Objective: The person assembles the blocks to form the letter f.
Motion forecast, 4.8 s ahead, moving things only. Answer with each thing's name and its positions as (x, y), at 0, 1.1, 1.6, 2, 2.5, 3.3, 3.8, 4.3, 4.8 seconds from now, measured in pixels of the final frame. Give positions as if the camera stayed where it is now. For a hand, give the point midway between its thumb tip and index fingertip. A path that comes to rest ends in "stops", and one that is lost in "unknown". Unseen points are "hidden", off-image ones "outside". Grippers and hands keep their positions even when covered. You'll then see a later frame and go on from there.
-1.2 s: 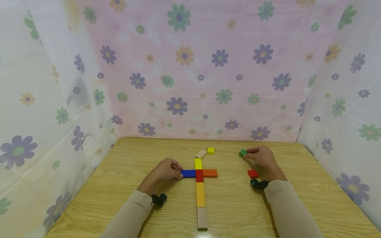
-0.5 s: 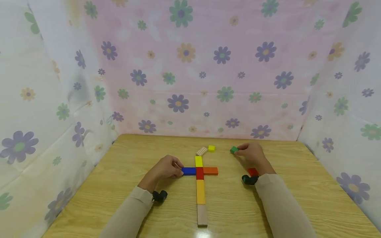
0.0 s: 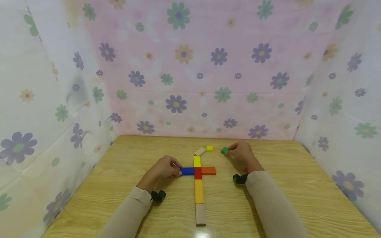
small green block: (224, 151) (217, 150) stops
right hand: (230, 152) (223, 152) (222, 152) (222, 152) (222, 152) (229, 147) (240, 150) (251, 160) (255, 168)

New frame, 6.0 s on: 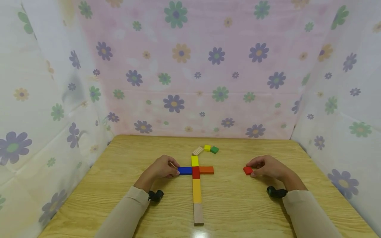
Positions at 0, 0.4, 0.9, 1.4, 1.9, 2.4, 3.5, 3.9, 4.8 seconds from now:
small red square block: (248, 171) (248, 170) (248, 168) (246, 165) (239, 162) (234, 159) (223, 156) (222, 156) (220, 154)
right hand: (253, 170) (253, 171) (252, 169) (250, 166) (244, 163) (237, 160) (228, 156) (227, 156) (225, 155)

